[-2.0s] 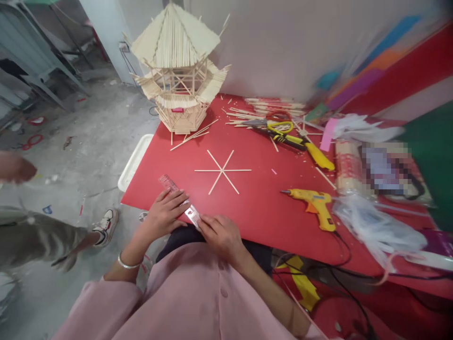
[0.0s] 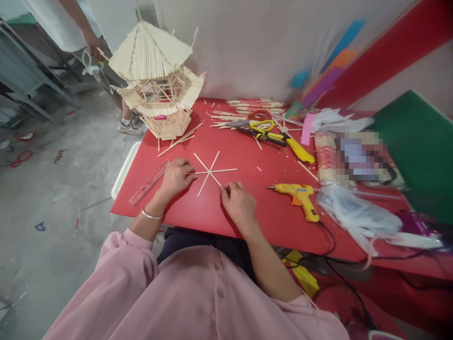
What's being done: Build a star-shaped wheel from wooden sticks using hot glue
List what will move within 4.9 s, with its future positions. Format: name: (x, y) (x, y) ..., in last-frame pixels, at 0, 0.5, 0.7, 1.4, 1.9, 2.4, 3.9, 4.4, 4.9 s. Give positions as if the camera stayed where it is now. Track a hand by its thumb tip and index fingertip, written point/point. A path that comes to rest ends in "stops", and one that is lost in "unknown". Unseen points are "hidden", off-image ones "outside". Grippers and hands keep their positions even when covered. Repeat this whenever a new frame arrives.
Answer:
six-spoke wooden stick star: (210, 172) (210, 172) (210, 173) (210, 172) (210, 172) (210, 172) (210, 171) (219, 163) (221, 158)
left hand: (196, 174)/(194, 173) (196, 173)/(195, 175) (196, 173)/(195, 175) (199, 173)/(197, 173) (198, 173)/(197, 173) (199, 174)/(197, 174) (203, 176)/(197, 173) (185, 165)/(182, 153) (184, 157)/(189, 161)
right hand: (223, 188)/(225, 190) (225, 187)/(226, 192) (225, 187)/(226, 192) (224, 187)/(225, 191) (224, 187)/(225, 191) (224, 186)/(226, 191) (223, 187)/(224, 189) (232, 184)/(229, 186) (235, 181)/(227, 187)

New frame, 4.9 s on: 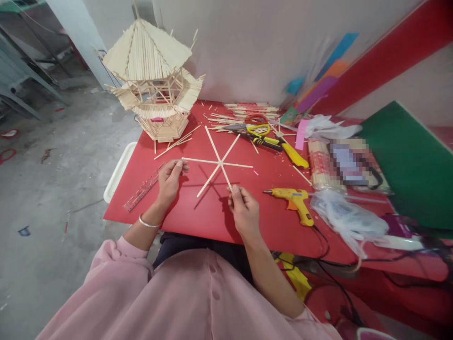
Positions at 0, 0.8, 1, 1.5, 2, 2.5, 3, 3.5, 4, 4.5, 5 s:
six-spoke wooden stick star: (220, 163) (203, 173) (201, 174) (201, 174) (214, 172) (205, 182) (203, 186) (202, 186) (206, 184) (221, 176) (221, 174)
left hand: (182, 161)/(187, 165) (202, 177)/(202, 177) (202, 177)/(201, 180) (202, 177)/(201, 179) (199, 175)/(199, 178) (200, 181)/(203, 186) (206, 187)/(202, 188) (206, 187)/(202, 189) (202, 179)/(206, 185) (193, 167)/(202, 181) (193, 166)/(203, 181)
right hand: (234, 186)/(225, 191) (219, 194)/(212, 199) (215, 195)/(210, 201) (212, 198)/(207, 204) (229, 194)/(225, 191) (227, 196)/(222, 193) (225, 197)/(221, 191) (224, 197)/(221, 192) (229, 196)/(224, 191) (241, 190)/(236, 186) (240, 190)/(235, 186)

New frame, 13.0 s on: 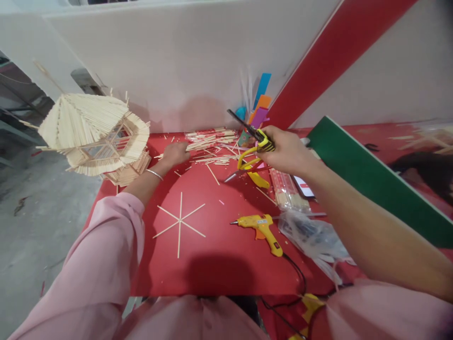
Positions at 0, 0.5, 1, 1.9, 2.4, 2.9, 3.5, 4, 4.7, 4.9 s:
black and yellow pruning shears: (258, 135) (255, 139) (257, 143) (262, 144) (267, 145) (269, 151) (267, 146) (259, 118) (232, 153) (234, 155)
yellow-handled scissors: (244, 165) (242, 164) (243, 169) (247, 168) (250, 168) (251, 172) (248, 172) (242, 153) (220, 154) (221, 156)
bundle of wooden sticks: (198, 144) (181, 129) (178, 137) (171, 154) stops
pile of cut wooden sticks: (214, 159) (214, 159) (214, 159) (216, 158) (219, 160) (203, 177) (201, 183) (199, 183) (211, 193) (214, 195)
left hand: (185, 153)/(186, 150) (179, 141)/(176, 141) unknown
right hand: (257, 152)/(254, 143) (256, 155)/(253, 146) (254, 159)/(254, 151) (254, 158)/(256, 152) (259, 160)/(264, 155) (266, 166)/(271, 158) (259, 165)/(265, 154) (249, 143)/(251, 133) (227, 157)/(229, 150) (229, 161)/(230, 153)

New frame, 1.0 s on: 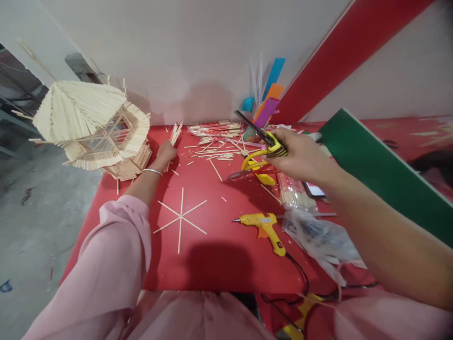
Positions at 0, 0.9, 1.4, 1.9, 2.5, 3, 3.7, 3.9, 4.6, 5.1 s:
black and yellow pruning shears: (268, 138) (272, 139) (278, 141) (280, 147) (278, 141) (271, 110) (238, 148) (240, 150) (214, 162) (210, 172)
yellow-handled scissors: (250, 166) (254, 166) (256, 166) (258, 170) (255, 170) (249, 149) (224, 149) (225, 151) (215, 167) (214, 172)
bundle of wooden sticks: (180, 130) (173, 148) stops
pile of cut wooden sticks: (216, 151) (220, 153) (223, 155) (206, 173) (203, 179) (201, 179) (213, 189) (216, 191) (202, 185) (202, 185)
right hand: (261, 156)/(262, 146) (261, 154)/(264, 147) (266, 157)/(272, 151) (274, 163)/(280, 155) (266, 161)/(273, 150) (257, 138)/(260, 127) (232, 152)/(234, 144) (233, 156)/(235, 148) (214, 173)/(222, 161) (212, 181)/(210, 177)

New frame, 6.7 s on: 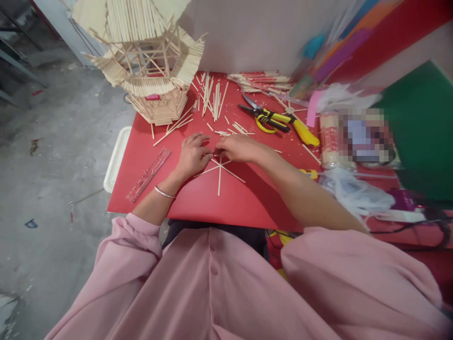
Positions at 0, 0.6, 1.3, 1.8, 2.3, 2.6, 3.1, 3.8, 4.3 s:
short wooden stick piece: (214, 156) (218, 160) (219, 163) (219, 163) (219, 163) (219, 163) (219, 164) (215, 163) hidden
yellow hot glue gun: (310, 175) (310, 175) (310, 175) (310, 175) (310, 175) (310, 175) (310, 175) (310, 175) (301, 179)
left hand: (212, 153)/(211, 154) (215, 157)/(214, 159) (215, 159)/(213, 161) (216, 160)/(214, 163) (213, 162)/(216, 164) (211, 162)/(215, 163) stops
right hand: (221, 154)/(215, 157) (223, 155)/(220, 156) (226, 166)/(223, 165) (226, 168)/(220, 161) (227, 169)/(219, 160) (227, 169)/(219, 161) (227, 169)/(219, 161) (248, 163)/(240, 158) (305, 197)/(312, 185)

